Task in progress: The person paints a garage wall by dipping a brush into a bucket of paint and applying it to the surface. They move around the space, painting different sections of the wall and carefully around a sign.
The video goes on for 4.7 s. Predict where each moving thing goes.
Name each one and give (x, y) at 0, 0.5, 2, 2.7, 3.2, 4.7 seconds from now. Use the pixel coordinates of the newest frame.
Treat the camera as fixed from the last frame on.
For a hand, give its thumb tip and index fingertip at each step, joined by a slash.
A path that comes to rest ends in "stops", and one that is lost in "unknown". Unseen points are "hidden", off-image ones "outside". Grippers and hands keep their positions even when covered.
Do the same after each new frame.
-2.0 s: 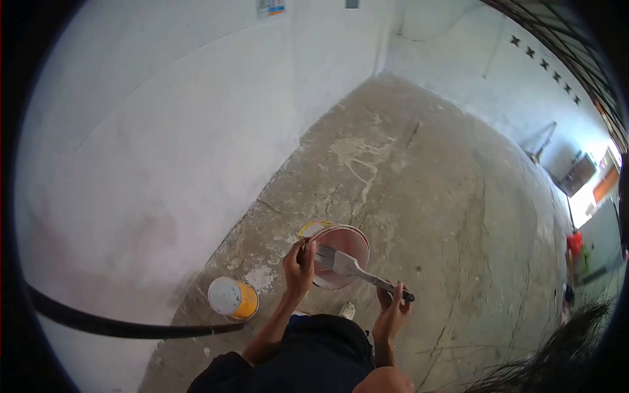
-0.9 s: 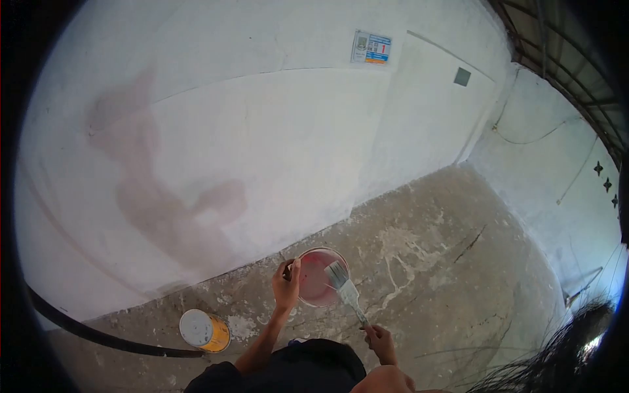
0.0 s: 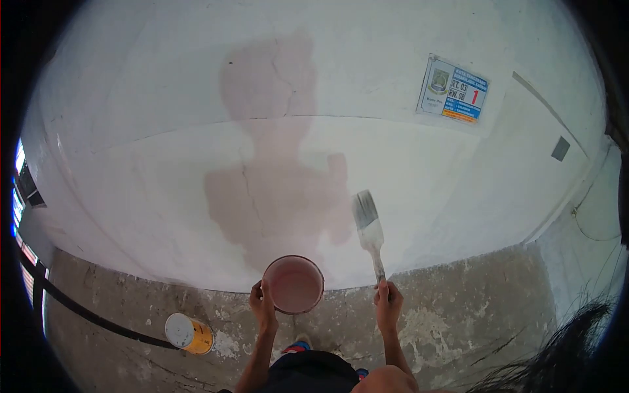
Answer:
small red-rimmed paint bucket: (293, 285) (310, 258) (331, 249) (328, 247) (330, 246) (299, 252)
long-handled paintbrush: (374, 242) (382, 144) (382, 163) (377, 159) (376, 160) (321, 168)
left hand: (263, 280)/(266, 280) (283, 250)/(285, 252) (307, 250)/(306, 253) (304, 246)/(304, 249) (305, 243)/(305, 248) (272, 252)/(274, 255)
right hand: (382, 281)/(374, 291) (385, 184)/(374, 195) (394, 200)/(385, 209) (381, 196)/(376, 201) (383, 197)/(376, 203) (324, 200)/(322, 206)

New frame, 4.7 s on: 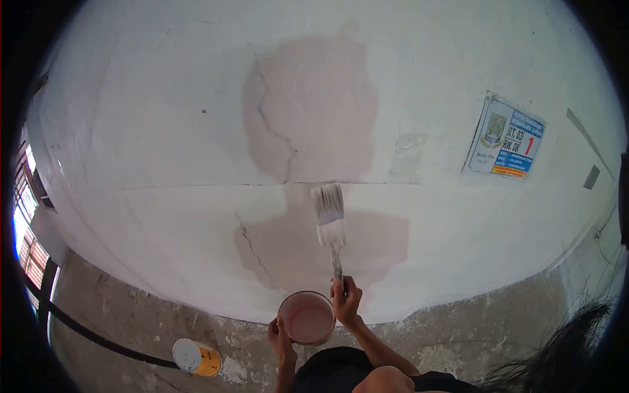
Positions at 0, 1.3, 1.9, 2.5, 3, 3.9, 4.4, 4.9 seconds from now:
small red-rimmed paint bucket: (307, 317) (295, 315) (331, 316) (341, 323) (284, 317) (253, 324) (311, 366) outside
long-handled paintbrush: (333, 239) (369, 218) (399, 222) (386, 258) (275, 238) (249, 243) outside outside
left hand: (278, 317)/(281, 317) (268, 308)/(272, 311) (303, 313)/(305, 315) (315, 326)/(314, 328) (255, 315)/(259, 316) (228, 311)/(234, 314) (285, 355)/(289, 352) outside
right hand: (335, 278)/(333, 282) (373, 254)/(374, 256) (409, 255)/(411, 256) (399, 296)/(390, 300) (303, 272)/(305, 275) (266, 295)/(258, 298) outside outside

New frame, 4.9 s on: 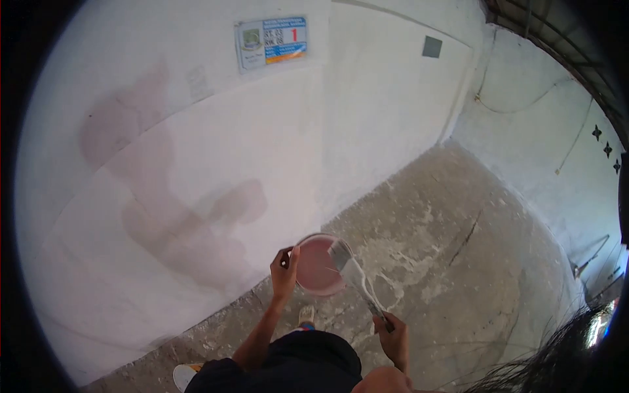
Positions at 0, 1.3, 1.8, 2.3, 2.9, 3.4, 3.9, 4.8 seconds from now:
small red-rimmed paint bucket: (321, 264) (351, 193) (364, 194) (363, 208) (359, 217) (305, 216) (329, 179) (328, 168)
long-handled paintbrush: (360, 283) (362, 198) (385, 196) (376, 210) (370, 213) (325, 213) (347, 168) (339, 106)
left hand: (297, 249)/(296, 250) (337, 188)/(332, 187) (348, 197)/(342, 201) (352, 217)/(346, 225) (348, 228)/(341, 235) (292, 228)/(288, 235) (320, 188)/(315, 194) (320, 177)/(316, 181)
right hand: (376, 319)/(377, 318) (378, 213)/(375, 206) (411, 196)/(405, 196) (401, 202)/(395, 203) (397, 209)/(392, 211) (351, 203)/(349, 207) (370, 162)/(367, 165) (366, 112)/(361, 108)

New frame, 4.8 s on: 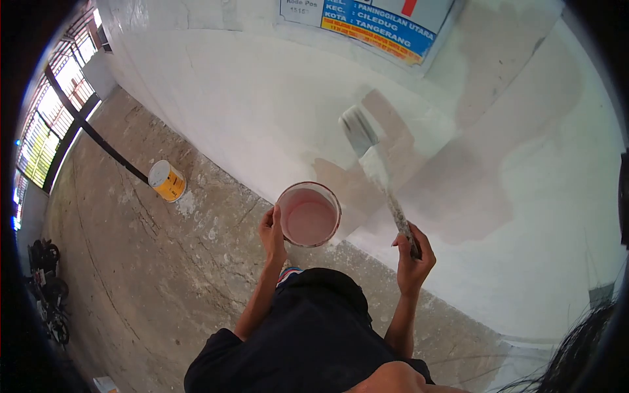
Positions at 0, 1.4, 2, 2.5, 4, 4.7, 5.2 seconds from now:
small red-rimmed paint bucket: (308, 214) (313, 200) (295, 198) (304, 198) (308, 212) (312, 213) (314, 213)
long-handled paintbrush: (381, 181) (438, 160) (352, 115) (430, 175) (475, 158) (484, 136) (470, 168)
left hand: (275, 208)/(281, 207) (286, 183)/(290, 186) (268, 186)/(272, 188) (277, 185)/(281, 188) (281, 200)/(286, 202) (285, 199)/(289, 202) (289, 198)/(292, 201)
right hand: (400, 236)/(407, 222) (434, 225)/(442, 217) (370, 173)/(378, 164) (426, 231)/(431, 226) (453, 222)/(457, 216) (467, 200)/(484, 185) (453, 223)/(468, 212)

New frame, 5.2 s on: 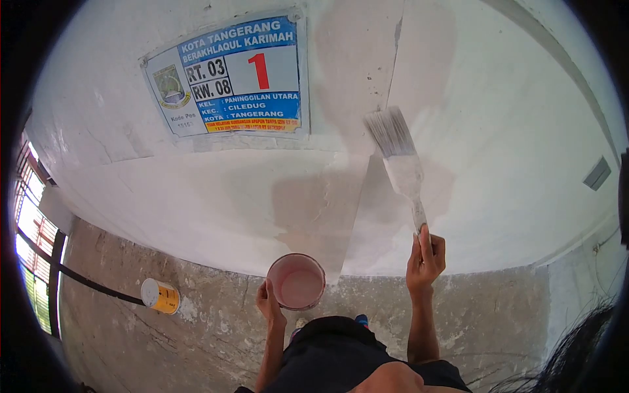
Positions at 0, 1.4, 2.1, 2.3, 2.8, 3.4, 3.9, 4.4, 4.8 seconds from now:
small red-rimmed paint bucket: (296, 282) (251, 338) (283, 343) (298, 329) (330, 315) (315, 289) (331, 275) (346, 257) (346, 247)
long-handled paintbrush: (408, 183) (278, 349) (321, 343) (347, 321) (376, 314) (377, 291) (434, 273) (473, 236) (475, 178)
left hand: (268, 281)/(273, 280) (232, 343)/(227, 339) (253, 351)/(251, 343) (261, 329)/(263, 322) (295, 301)/(298, 297) (281, 270)/(286, 269) (298, 242)/(308, 243) (302, 213)/(315, 209) (300, 193)/(317, 190)
right hand: (416, 239)/(424, 225) (291, 352)/(279, 345) (346, 340)/(344, 335) (374, 316)/(370, 309) (386, 323)/(388, 309) (401, 300)/(402, 288) (476, 288)/(480, 276) (528, 239)/(523, 220) (525, 169)/(515, 154)

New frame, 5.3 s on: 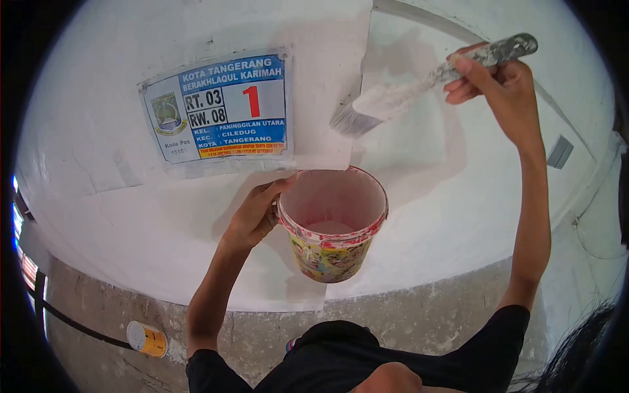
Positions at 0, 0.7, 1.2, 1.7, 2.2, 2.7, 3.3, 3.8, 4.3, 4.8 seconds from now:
long-handled paintbrush: (428, 84) (446, 19) (420, 117) (408, 112) (422, 86) (426, 77) (419, 107) (411, 124) (406, 134) (413, 137)
right hand: (459, 60)/(450, 61) outside/(498, 10) (472, 98)/(452, 100) (458, 109)/(443, 112) (476, 95)/(460, 98) (477, 92)/(464, 95) (468, 110)/(455, 115) (458, 124)/(444, 130) (458, 127)/(442, 133) (463, 134)/(448, 136)

